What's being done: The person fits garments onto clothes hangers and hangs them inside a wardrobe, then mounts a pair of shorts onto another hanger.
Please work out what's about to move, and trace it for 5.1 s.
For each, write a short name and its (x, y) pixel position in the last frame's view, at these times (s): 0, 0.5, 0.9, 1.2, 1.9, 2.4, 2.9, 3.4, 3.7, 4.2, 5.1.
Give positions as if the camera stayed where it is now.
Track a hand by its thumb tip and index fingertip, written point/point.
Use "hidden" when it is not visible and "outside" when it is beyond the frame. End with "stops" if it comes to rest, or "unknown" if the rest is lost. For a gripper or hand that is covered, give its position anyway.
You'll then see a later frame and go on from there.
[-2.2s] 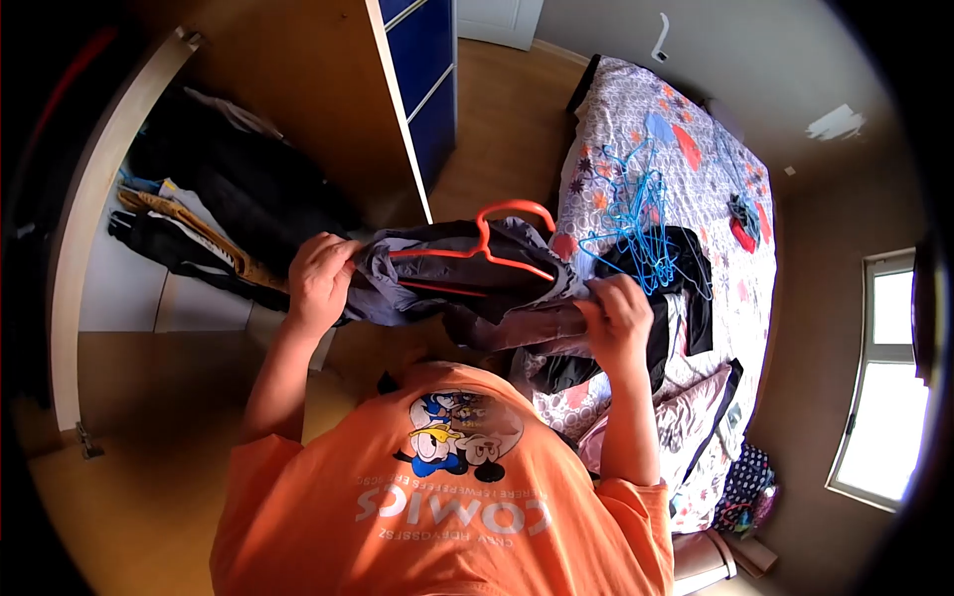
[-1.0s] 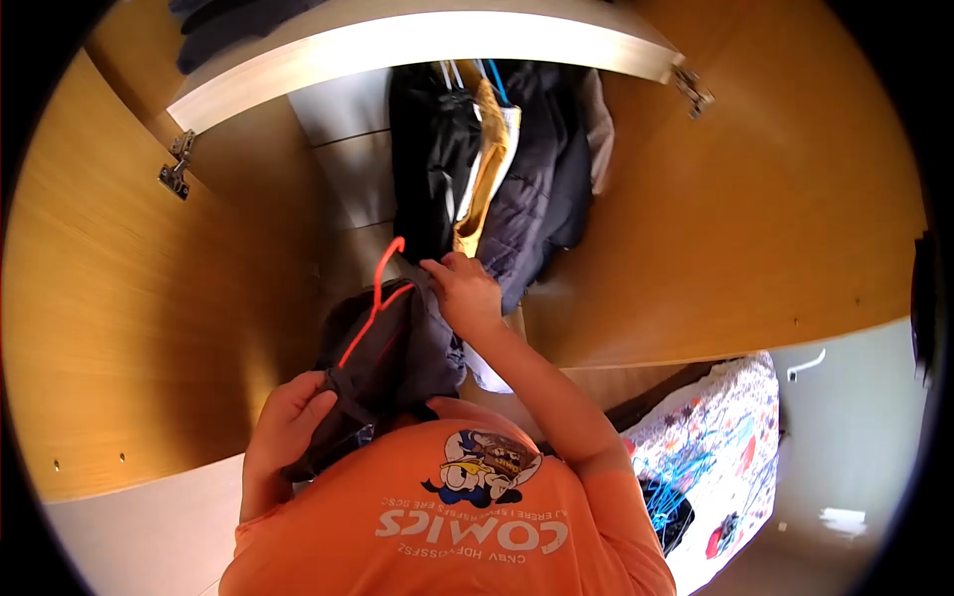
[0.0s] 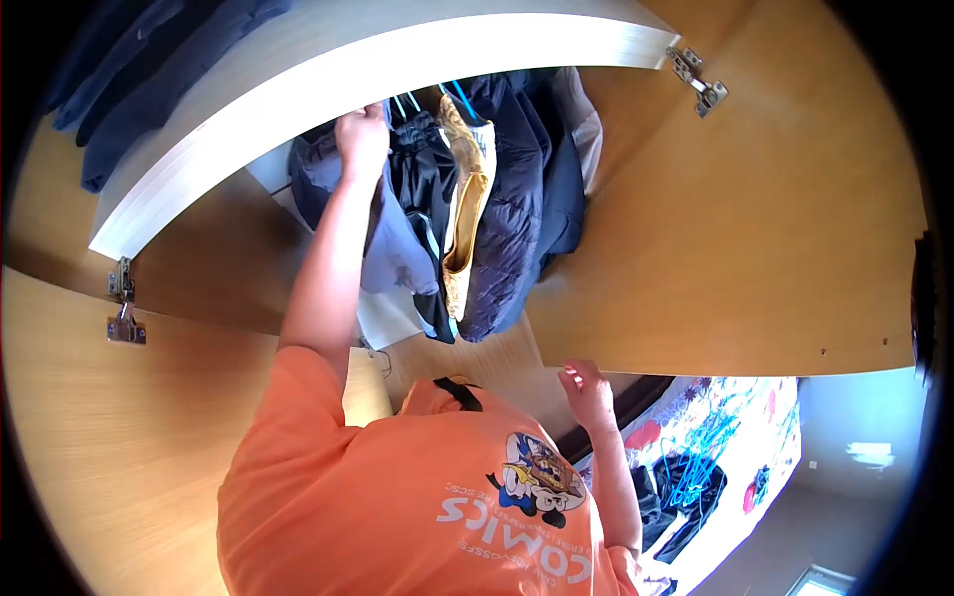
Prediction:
orange plastic hanger: (349, 162) (385, 131) (413, 110) hidden hidden hidden hidden hidden hidden hidden hidden
black shorts: (647, 499) (647, 499) (647, 499) (647, 499) (647, 499) (649, 534) (651, 538) (701, 583) (684, 591) (710, 543) (694, 478)
left hand: (375, 92)/(374, 91) (371, 114)/(370, 114) (546, 324)/(558, 301) (558, 462)/(575, 455) (582, 521)/(592, 515) (582, 526)/(591, 519) (595, 531)/(602, 525) (620, 535)/(632, 531) (665, 562)/(675, 550) (692, 505)/(688, 505) (712, 456)/(698, 459)
right hand: (565, 376)/(567, 363) (555, 409)/(558, 398) (575, 446)/(578, 439) (591, 502)/(589, 501) (594, 527)/(590, 526) (604, 518)/(599, 521) (599, 521)/(602, 519) (658, 567)/(661, 557) outside (698, 546)/(700, 542) (695, 486)/(692, 487)

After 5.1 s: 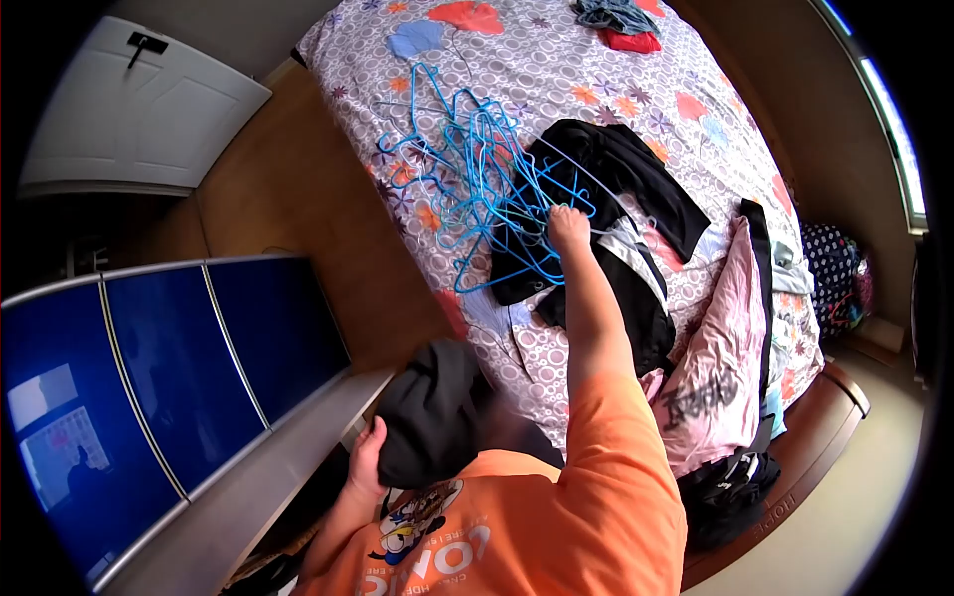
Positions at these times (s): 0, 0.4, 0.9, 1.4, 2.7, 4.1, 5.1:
black shorts: (435, 414) (428, 417) (457, 493) outside outside outside outside
grey hanger: (584, 201) (620, 227) (597, 409) (616, 576) outside outside outside
left hand: (378, 417)/(402, 405) (362, 416)/(401, 399) (369, 498)/(426, 483) outside/(447, 594) (298, 554)/(294, 559) outside outside
right hand: (555, 216)/(557, 218) (635, 230)/(636, 230) (601, 463)/(605, 445) outside outside outside outside

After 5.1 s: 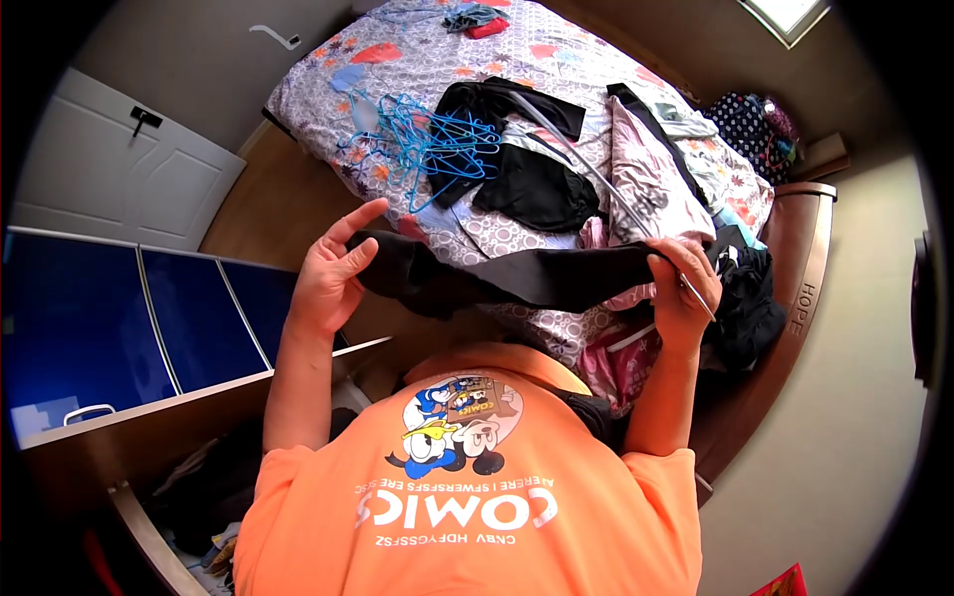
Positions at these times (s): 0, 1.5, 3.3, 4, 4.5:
black shorts: (499, 279) (479, 304) (431, 287) (412, 298) (413, 302)
grey hanger: (604, 194) (547, 282) (569, 165) (561, 164) (555, 163)
left hand: (377, 245)/(388, 205) (424, 283)/(422, 230) (384, 247)/(384, 234) unknown
right hand: (649, 255)/(656, 240) (569, 303)/(572, 279) (465, 340)/(494, 314) (465, 283)/(475, 244) (459, 280)/(479, 239)

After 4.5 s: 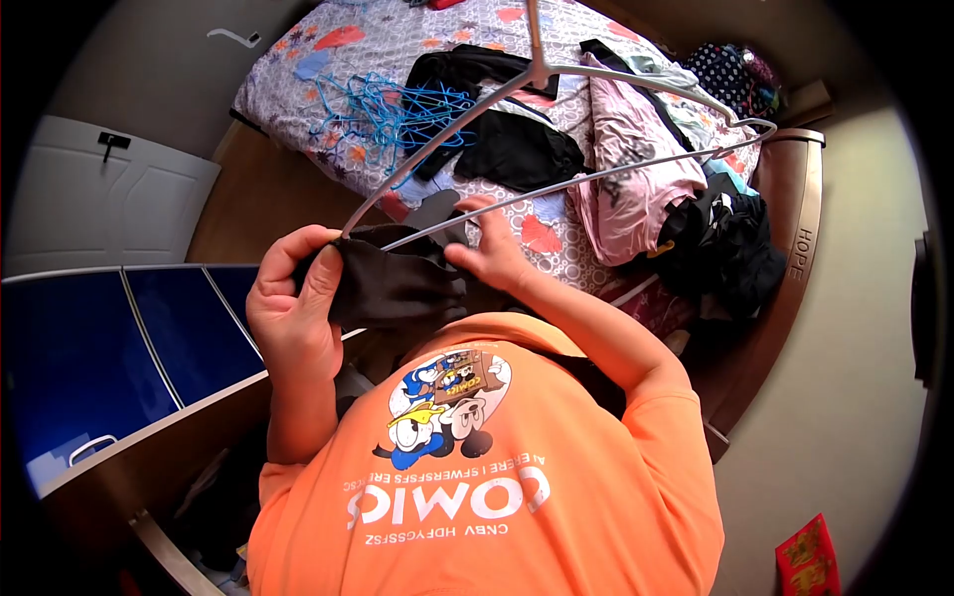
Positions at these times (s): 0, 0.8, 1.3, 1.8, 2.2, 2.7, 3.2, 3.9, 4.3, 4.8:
black shorts: (402, 277) (410, 283) (403, 278) (455, 247) (446, 253) (440, 268) (448, 260) (463, 263) (481, 263) (490, 263)
grey hanger: (540, 107) (593, 183) (447, 164) (449, 215) (463, 222) (444, 203) (478, 217) (537, 206) (544, 206) (477, 189)
left hand: (328, 255)/(322, 229) (371, 264)/(366, 245) (297, 270)/(294, 256) (299, 271)/(297, 263) (330, 269)/(328, 261) (317, 270)/(313, 262) (306, 253)/(308, 239) (331, 266)/(306, 215) (333, 270)/(303, 228) (345, 256)/(334, 252)
right hand: (449, 249)/(465, 204) (428, 239)/(439, 209) (531, 224)/(524, 208) (597, 185)/(593, 181) (588, 189)/(587, 176) (586, 198)/(599, 164) (591, 228)/(599, 209) (628, 231)/(636, 216) (635, 235)/(643, 218) (634, 209)/(636, 190)

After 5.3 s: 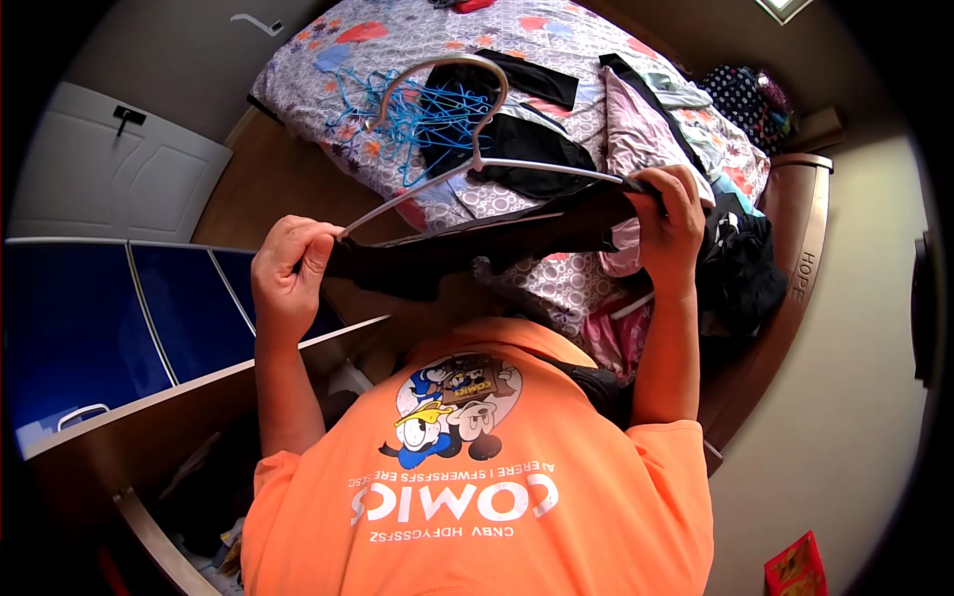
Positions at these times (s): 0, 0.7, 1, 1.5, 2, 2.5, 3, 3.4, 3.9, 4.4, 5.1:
black shorts: (484, 246) (493, 247) (491, 247) (476, 231) (457, 242) (349, 374) (290, 552) outside outside outside outside
grey hanger: (479, 176) (483, 162) (474, 169) (452, 186) (422, 189) (296, 400) (252, 589) outside outside outside outside
left hand: (338, 236)/(332, 233) (357, 235)/(343, 220) (356, 246)/(344, 237) (347, 247)/(334, 241) (336, 273)/(325, 267) (281, 407)/(275, 402) (281, 545)/(276, 545) outside outside outside (291, 585)/(285, 582)
right hand: (627, 192)/(637, 174) (637, 194)/(637, 173) (631, 186)/(636, 166) (622, 177)/(615, 151) (571, 174)/(579, 147) (492, 267)/(468, 256) (354, 466)/(338, 464) (315, 558)/(313, 553) outside/(304, 594) outside (306, 583)/(297, 583)

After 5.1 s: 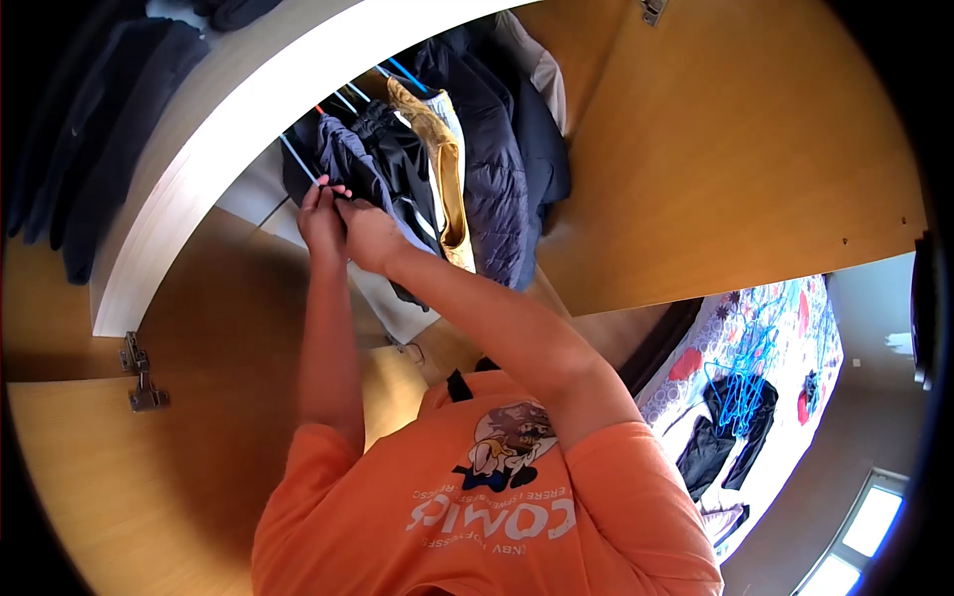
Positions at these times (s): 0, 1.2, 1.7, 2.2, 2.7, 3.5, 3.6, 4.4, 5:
black shorts: (331, 209) (392, 191) (439, 206) (508, 266) (508, 266) hidden hidden hidden hidden
grey hanger: (303, 164) (338, 120) (377, 130) (377, 130) hidden hidden hidden hidden hidden
blue wire hanger: hidden hidden hidden hidden hidden (736, 404) (738, 407) (770, 441) (722, 488)
left hand: (327, 187)/(328, 174) (365, 162)/(330, 153) (416, 178)/(386, 159) (669, 420)/(677, 410) (690, 438)/(693, 431) (734, 395)/(736, 392) (740, 395)/(741, 392) (765, 449)/(779, 447) (729, 472)/(729, 472)
right hand: (349, 229)/(341, 207) (418, 244)/(414, 236) (660, 365)/(655, 357) (701, 427)/(694, 427) (706, 432)/(699, 431) (738, 409)/(736, 409) (737, 410)/(735, 410) (748, 470)/(740, 479) (651, 560)/(630, 573)

